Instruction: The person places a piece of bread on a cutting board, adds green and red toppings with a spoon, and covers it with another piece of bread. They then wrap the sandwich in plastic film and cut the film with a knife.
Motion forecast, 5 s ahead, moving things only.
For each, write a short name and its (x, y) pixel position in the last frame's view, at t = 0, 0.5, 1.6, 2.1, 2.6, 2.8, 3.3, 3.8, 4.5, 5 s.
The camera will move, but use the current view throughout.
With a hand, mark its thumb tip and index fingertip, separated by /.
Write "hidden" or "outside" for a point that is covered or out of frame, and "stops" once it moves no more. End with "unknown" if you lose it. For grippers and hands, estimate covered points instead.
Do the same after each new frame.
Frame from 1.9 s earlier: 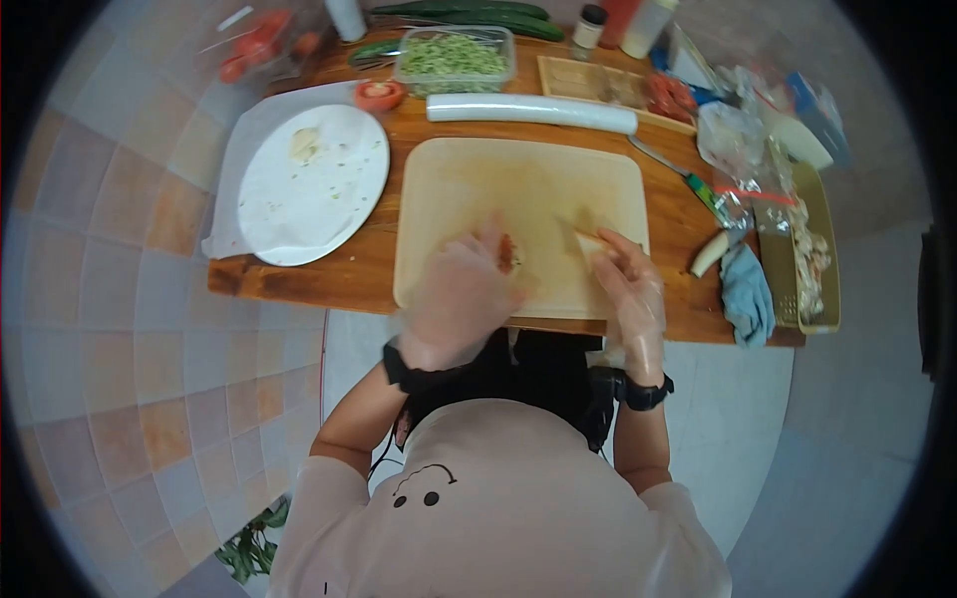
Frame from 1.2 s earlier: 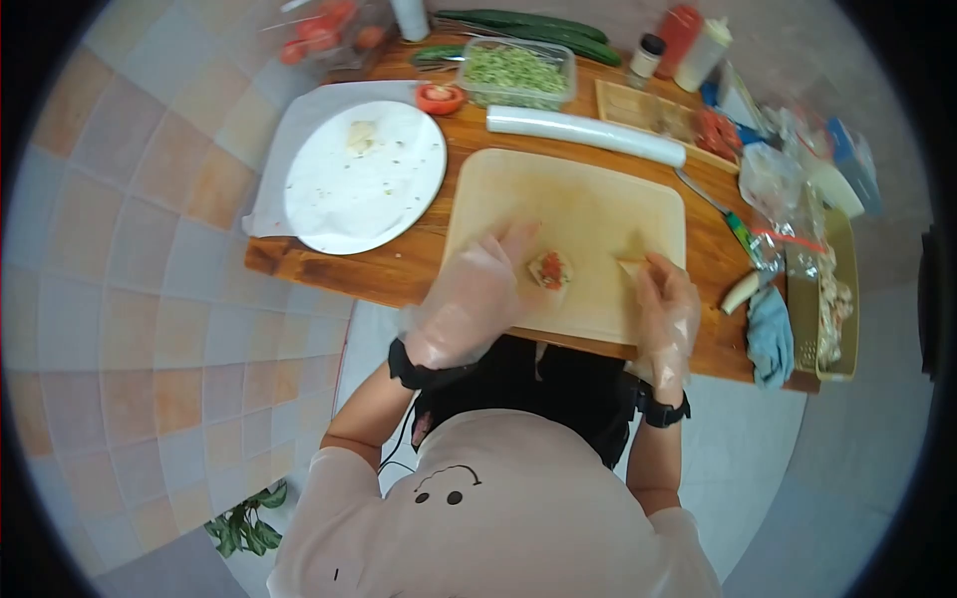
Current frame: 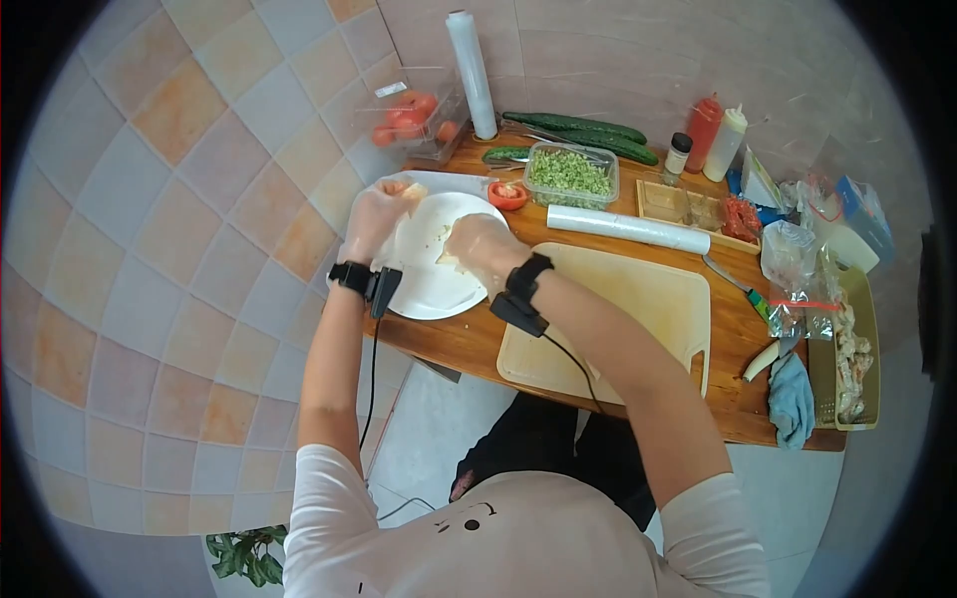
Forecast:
bread slice topped with tomato and cucumber: (592, 348) (592, 348) (597, 351) (611, 352) (611, 356) (618, 364) (618, 360) (615, 372) (615, 372) (616, 361)
thin crustless white bread piece: (413, 194) (509, 279) (650, 339) (651, 338) (643, 349) (642, 350) (639, 350) (624, 346) (627, 351) (645, 355)
left hand: (416, 194)/(407, 196) (508, 272)/(505, 252) (584, 361)/(606, 316) (602, 374)/(599, 317) (604, 375)/(610, 318) (613, 388)/(608, 325) (616, 362)/(614, 330) (614, 354)/(619, 331) (616, 350)/(617, 338) (602, 382)/(615, 323)
right hand: (459, 251)/(460, 248) (533, 280)/(504, 252) (650, 351)/(653, 332) (653, 352)/(660, 332) (649, 367)/(658, 340) (648, 367)/(657, 342) (639, 374)/(652, 360) (636, 367)/(646, 344) (634, 361)/(643, 336) (660, 353)/(660, 340)

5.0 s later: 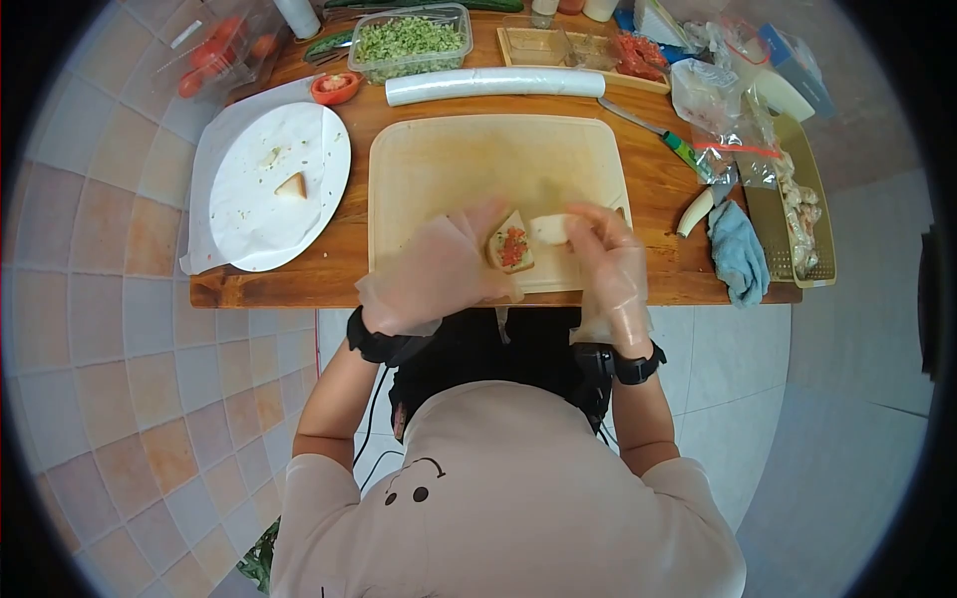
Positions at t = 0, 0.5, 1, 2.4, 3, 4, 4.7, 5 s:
bread slice topped with tomato and cucumber: (511, 247) (510, 245) (499, 247) (494, 251) (501, 267) stops
thin crustless white bread piece: (549, 229) (520, 246) (525, 255) (515, 238) (505, 253) (493, 250) (503, 248) (503, 248)
left hand: (501, 275)/(498, 199) (511, 270)/(510, 197) (497, 295)/(475, 202) (502, 275)/(484, 199) (494, 291)/(466, 207) (475, 296)/(453, 232) (464, 294)/(442, 233) (456, 295)/(432, 232)
right hand: (567, 223)/(564, 206) (541, 238)/(539, 229) (531, 235)/(522, 231) (512, 259)/(513, 220) (525, 269)/(496, 233) (510, 307)/(500, 246) (539, 240)/(521, 202) (509, 229)/(491, 220)

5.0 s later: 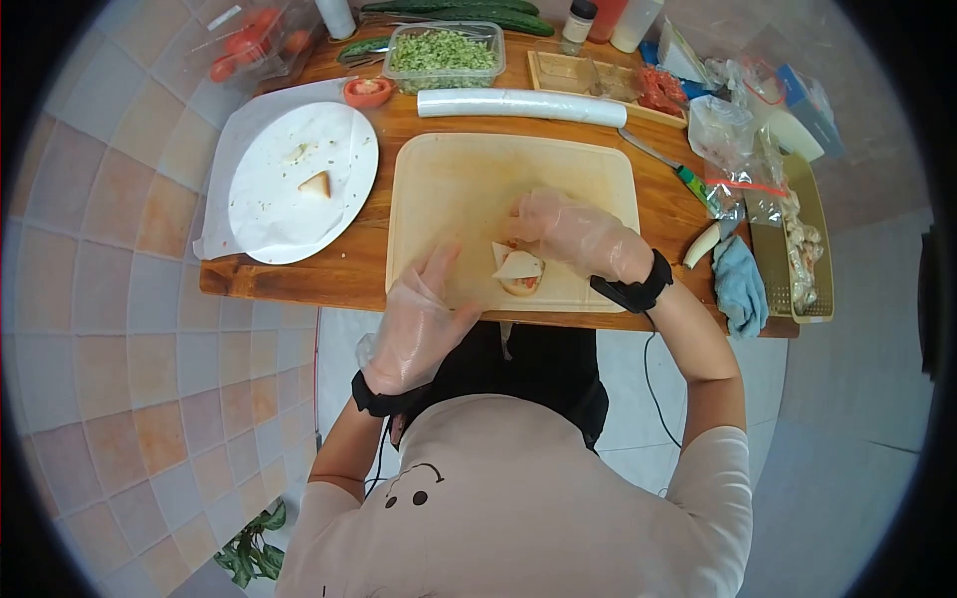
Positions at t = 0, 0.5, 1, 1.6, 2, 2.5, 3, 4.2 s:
triangular bread piece with brown crust: (317, 184) (317, 184) (317, 184) (317, 184) (317, 184) (317, 184) (317, 184) (427, 210)
left hand: (470, 307)/(455, 244) (466, 304)/(449, 243) (464, 301)/(446, 241) (467, 290)/(451, 236) (467, 286)/(448, 232) (465, 284)/(448, 232) (445, 278)/(434, 230) (416, 221)/(419, 189)
right hand: (526, 248)/(510, 238) (523, 236)/(516, 229) (521, 236)/(505, 232) (522, 245)/(518, 239) (509, 252)/(507, 251) (530, 231)/(516, 226) (524, 236)/(519, 232) (601, 273)/(600, 265)

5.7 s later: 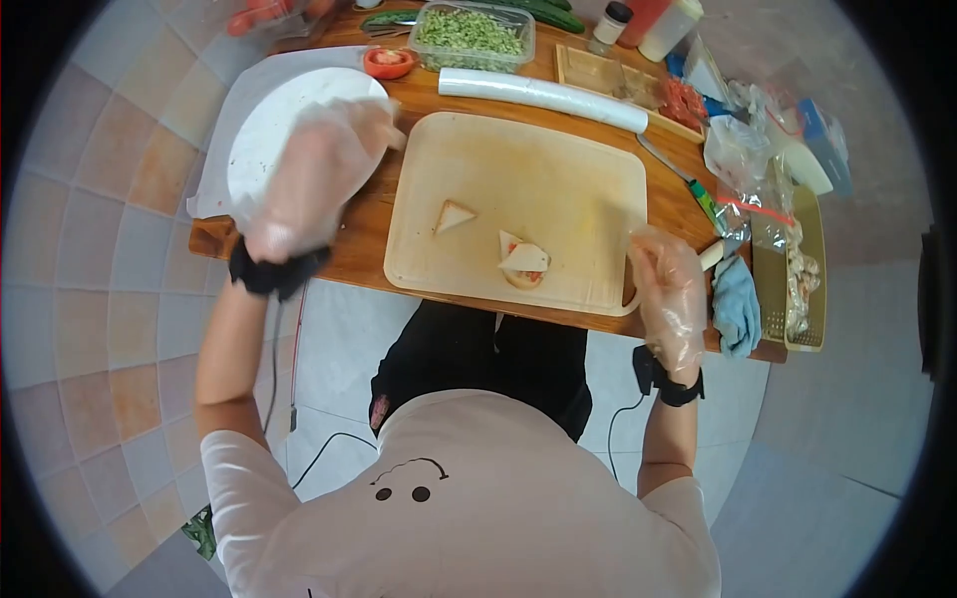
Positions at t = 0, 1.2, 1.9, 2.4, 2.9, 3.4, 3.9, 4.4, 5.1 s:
small metal spoon: hidden hidden hidden hidden hidden hidden hidden (702, 100) (643, 56)
left hand: (382, 134)/(382, 121) (505, 232)/(493, 235) (502, 248)/(498, 236) (422, 242)/(417, 226) (417, 231)/(415, 218) (428, 212)/(424, 202) (426, 212)/(426, 201) (427, 214)/(425, 205) (428, 214)/(419, 208)
right hand: (641, 253)/(640, 243) (553, 280)/(555, 260) (585, 269)/(595, 239) (671, 185)/(671, 184) (613, 168)/(621, 174) (616, 185)/(619, 190) (704, 125)/(716, 120) (715, 98)/(710, 105) (683, 61)/(675, 65)

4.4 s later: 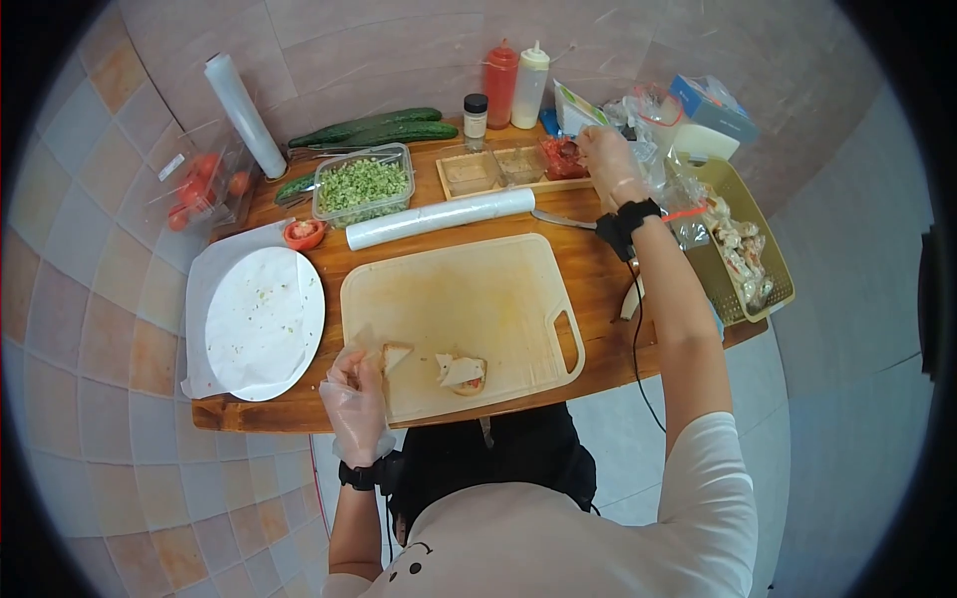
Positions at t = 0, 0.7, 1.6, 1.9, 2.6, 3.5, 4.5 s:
small metal spoon: (573, 148) (497, 145) (386, 167) (390, 165) (386, 168) (393, 168) (403, 166)
right hand: (583, 140)/(583, 148) (532, 130)/(528, 137) (392, 147)/(402, 163) (399, 161)/(401, 167) (402, 155)/(408, 173) (407, 163)/(413, 176) (417, 145)/(413, 156)

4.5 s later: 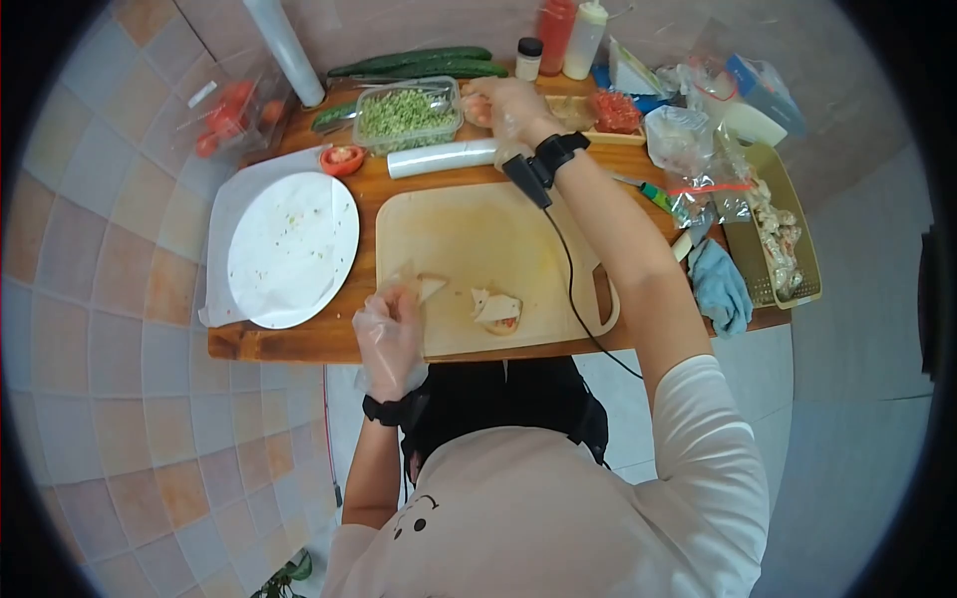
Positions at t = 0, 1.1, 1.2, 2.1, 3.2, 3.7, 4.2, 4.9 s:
small metal spoon: (453, 99) (523, 293) (523, 295) (643, 141) (627, 115) stops
left hand: (408, 295)/(404, 296) (488, 340)/(467, 292) (496, 344)/(481, 295) (460, 325)/(452, 294) (447, 307)/(449, 297) stops
right hand: (470, 78)/(465, 89) (553, 277)/(544, 284) (553, 288)/(546, 287) (680, 136)/(664, 149) (624, 103)/(633, 115) (638, 108)/(644, 115) (629, 106)/(629, 112) (644, 103)/(639, 106)

